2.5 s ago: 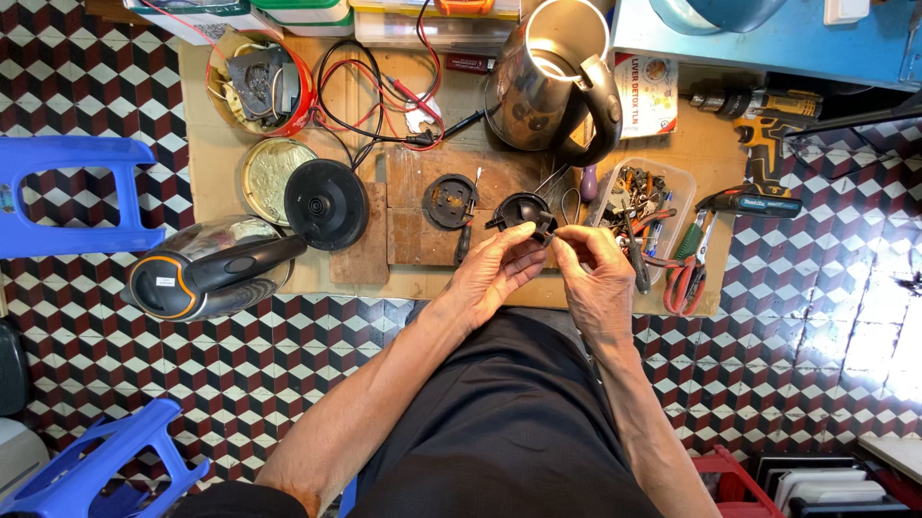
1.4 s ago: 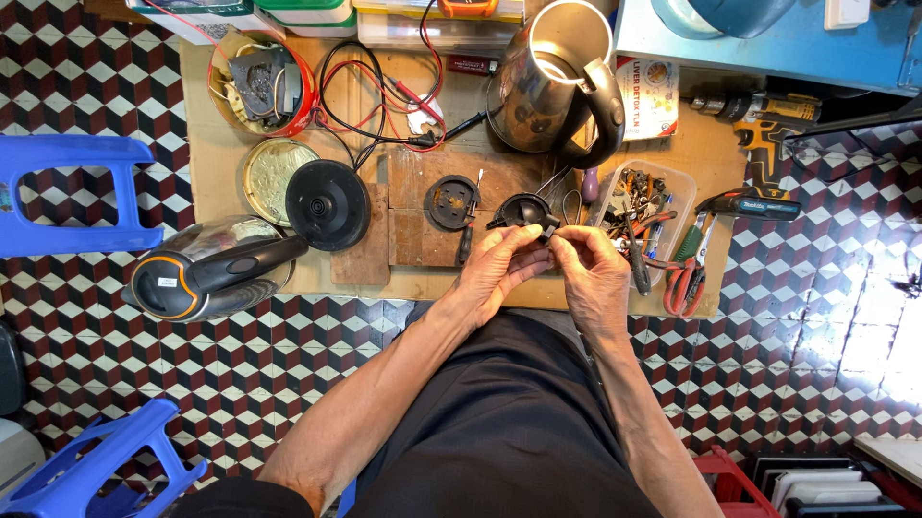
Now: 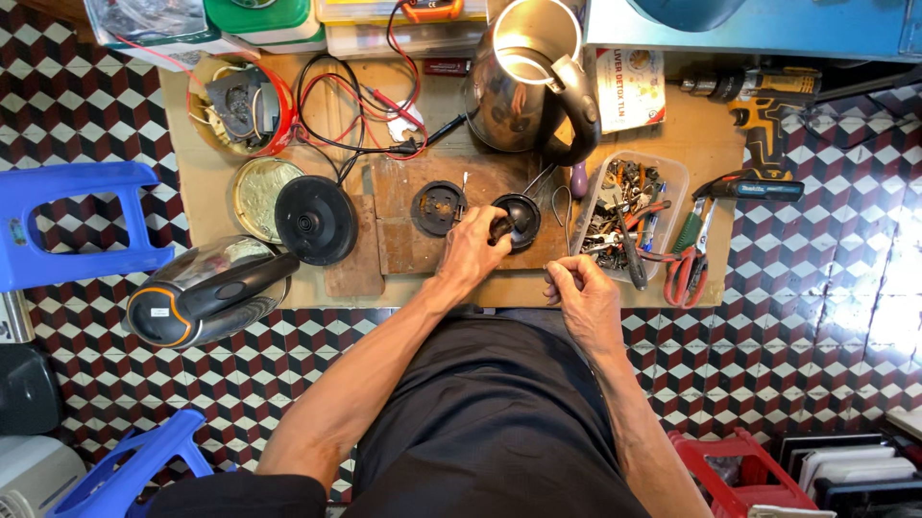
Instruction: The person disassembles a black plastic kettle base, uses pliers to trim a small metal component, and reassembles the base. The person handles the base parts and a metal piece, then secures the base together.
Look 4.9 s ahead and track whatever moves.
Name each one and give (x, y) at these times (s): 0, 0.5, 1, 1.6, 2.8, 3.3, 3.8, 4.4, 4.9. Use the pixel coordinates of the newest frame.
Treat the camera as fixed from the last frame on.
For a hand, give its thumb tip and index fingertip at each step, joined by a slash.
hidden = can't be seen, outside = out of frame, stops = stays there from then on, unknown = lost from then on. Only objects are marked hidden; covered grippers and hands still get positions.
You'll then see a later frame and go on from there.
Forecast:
black round plastic housing with hinged latch: (514, 222) (514, 222) (516, 222) (509, 226) (527, 202) (519, 211) (509, 207) (516, 203) (515, 202)
left hand: (506, 240)/(499, 214) (508, 236)/(504, 213) (505, 229)/(498, 209) (499, 243)/(492, 231) (509, 237)/(497, 178) (487, 244)/(476, 197) (449, 201)/(455, 185) (424, 194)/(450, 195) (426, 193)/(453, 198)
right hand: (553, 268)/(550, 272) (555, 266)/(551, 269) (555, 264)/(552, 267) (526, 242)/(533, 232) (543, 229)/(540, 235) (535, 232)/(536, 241) (528, 230)/(532, 241) (536, 229)/(537, 238) (538, 226)/(538, 235)

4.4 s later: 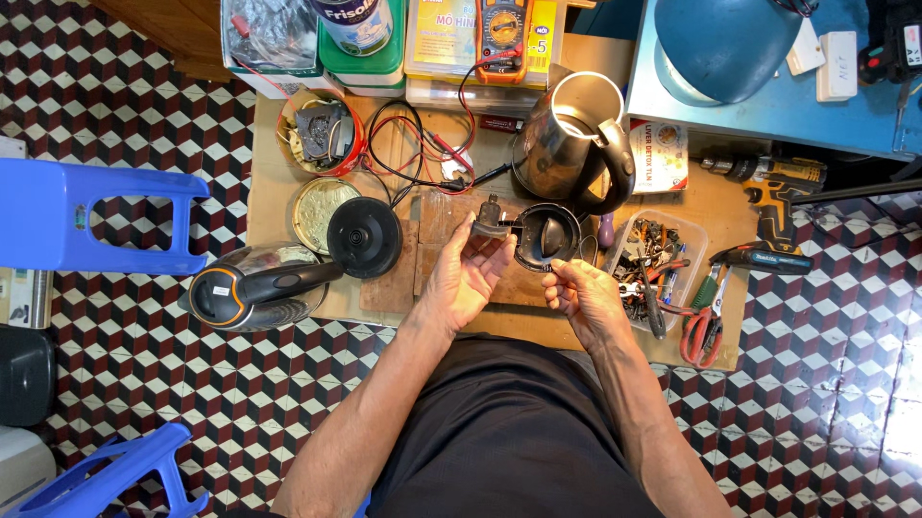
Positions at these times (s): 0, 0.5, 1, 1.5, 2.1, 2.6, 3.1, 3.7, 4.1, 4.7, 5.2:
black round plastic housing with hinged latch: (545, 236) (544, 235) (544, 234) (540, 236) (531, 245) (532, 247) (533, 248) (523, 239) (520, 243) (520, 246) (522, 252)
left hand: (467, 218)/(488, 222) (469, 217)/(490, 226) (475, 218)/(484, 221) (529, 254)/(522, 221) (530, 264)/(530, 232) (528, 266)/(530, 233) (530, 268)/(531, 238) (523, 257)/(509, 230) (523, 258)/(514, 233) (525, 261)/(517, 236) (530, 270)/(524, 240)
right hand: (559, 262)/(559, 271) (561, 261)/(560, 269) (563, 261)/(556, 267) (552, 260)/(556, 270) (546, 270)/(547, 279) (545, 273)/(547, 281) (546, 273)/(549, 282) (535, 267)/(544, 267) (536, 267)/(534, 273) (536, 271)/(535, 278) (536, 280)/(538, 288)

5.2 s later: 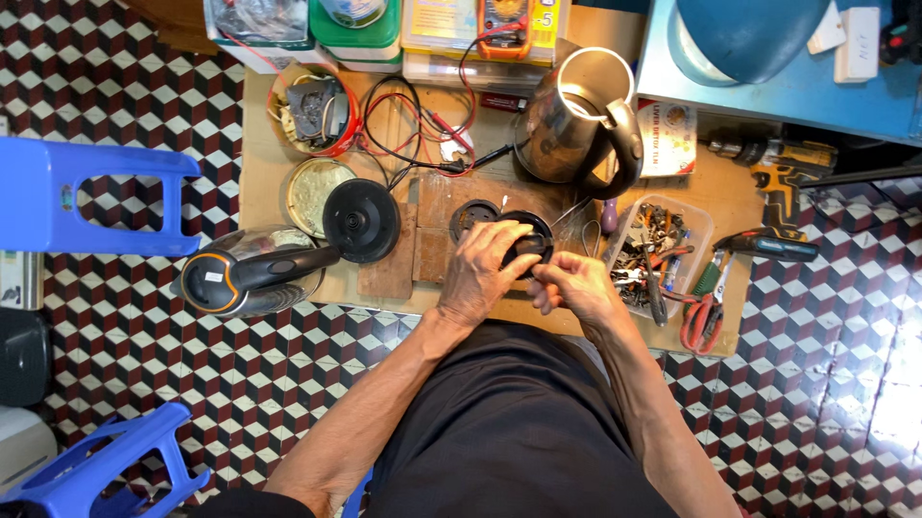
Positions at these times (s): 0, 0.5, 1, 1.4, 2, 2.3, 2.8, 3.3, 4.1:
black round plastic housing with hinged latch: (524, 240) (558, 267) (566, 269) (568, 271) (561, 262) stops
dark notched plastic cover disc: (470, 219) (470, 219) (471, 223) (469, 218) (470, 203) (497, 205) (513, 214) stops
left hand: (532, 259)/(526, 228) (457, 282)/(447, 264) (467, 232)/(445, 227) (462, 226)/(454, 229) (445, 204)/(449, 198) (468, 196)/(471, 187) (488, 195)/(501, 186) (492, 202)/(502, 199) (507, 209)/(511, 195)
right hand: (538, 268)/(539, 276) (576, 289)/(578, 298) (582, 292)/(583, 301) (585, 295)/(584, 304) (578, 285)/(577, 294) stops

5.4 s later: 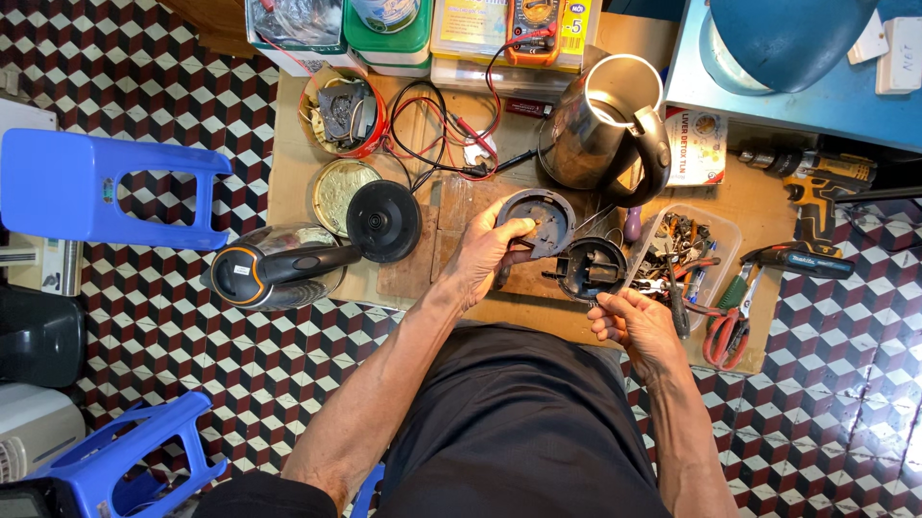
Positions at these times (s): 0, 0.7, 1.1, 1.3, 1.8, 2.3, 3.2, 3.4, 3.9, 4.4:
black round plastic housing with hinged latch: (591, 269) (597, 263) (598, 262) (601, 261) (602, 258) (603, 251) (574, 239) (566, 235) (559, 230) (572, 239)
dark notched plastic cover disc: (534, 224) (524, 225) (522, 231) (521, 232) (520, 233) (483, 236) stops
left hand: (529, 222)/(534, 200) (517, 222)/(518, 200) (515, 228)/(516, 207) (514, 229)/(514, 208) (512, 230)/(513, 210) (475, 235)/(478, 215) (533, 237)/(544, 230) (531, 235)/(538, 232) (525, 231)/(536, 222) (546, 241)/(539, 233)
right hand: (604, 294)/(602, 301) (609, 289)/(606, 298) (610, 290)/(606, 298) (612, 288)/(608, 296) (614, 287)/(609, 293) (612, 281)/(608, 289) (579, 266)/(581, 278) (574, 261)/(570, 272) (569, 257)/(565, 267) (573, 270)/(568, 278)

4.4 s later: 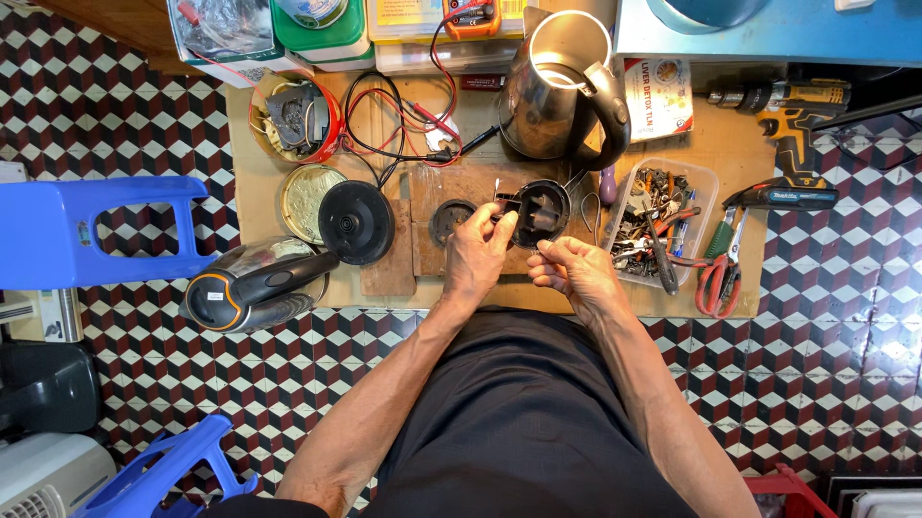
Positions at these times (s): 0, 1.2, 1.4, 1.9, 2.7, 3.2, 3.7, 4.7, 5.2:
black round plastic housing with hinged latch: (539, 210) (523, 231) (512, 225) (521, 220) (514, 219) (511, 215) (505, 207) (516, 203) (515, 202)
left hand: (511, 217)/(505, 209) (512, 240)/(511, 231) (510, 232)/(509, 219) (518, 228)/(517, 223) (523, 216)/(534, 231) (526, 229)/(516, 199) (516, 215)/(510, 207) (492, 204)/(518, 209) (502, 206)/(525, 220)
right hand: (545, 242)/(542, 250) (550, 249)/(548, 254) (560, 239)/(560, 235) (549, 230)/(543, 230) (539, 222)/(535, 210) (541, 227)/(537, 204) (539, 226)/(532, 208) (525, 232)/(522, 219) (525, 232)/(521, 219)

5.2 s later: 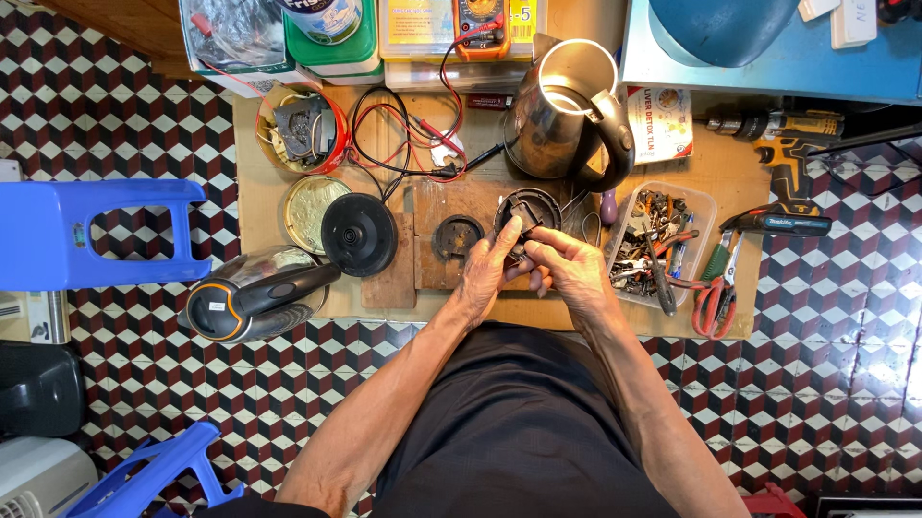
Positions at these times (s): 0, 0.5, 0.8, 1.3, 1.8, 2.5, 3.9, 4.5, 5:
black round plastic housing with hinged latch: (527, 222) (517, 223) (508, 223) (510, 205) stops
red and black long-nose pliers: (663, 278) (663, 278) (663, 278) (663, 278) (663, 278) (663, 278) (655, 242) (814, 318) (667, 272)
small metal wire spring: hidden hidden hidden hidden (574, 231) (551, 232) (530, 236) (583, 201) (600, 186)
left hand: (511, 221)/(532, 234) (516, 230)/(525, 244) (512, 225)/(512, 229) (508, 230)/(487, 212) (553, 234)/(566, 229) (533, 240)/(544, 234) (518, 239)/(525, 246) (554, 219)/(568, 211) (581, 197)/(583, 187)
right hand: (532, 247)/(527, 233) (528, 252)/(521, 239) (582, 270)/(575, 273) (603, 252)/(594, 242) (589, 237)/(577, 232) (563, 241)/(553, 236) (670, 230)/(673, 250) (751, 335)/(717, 279) (626, 292)/(605, 284)

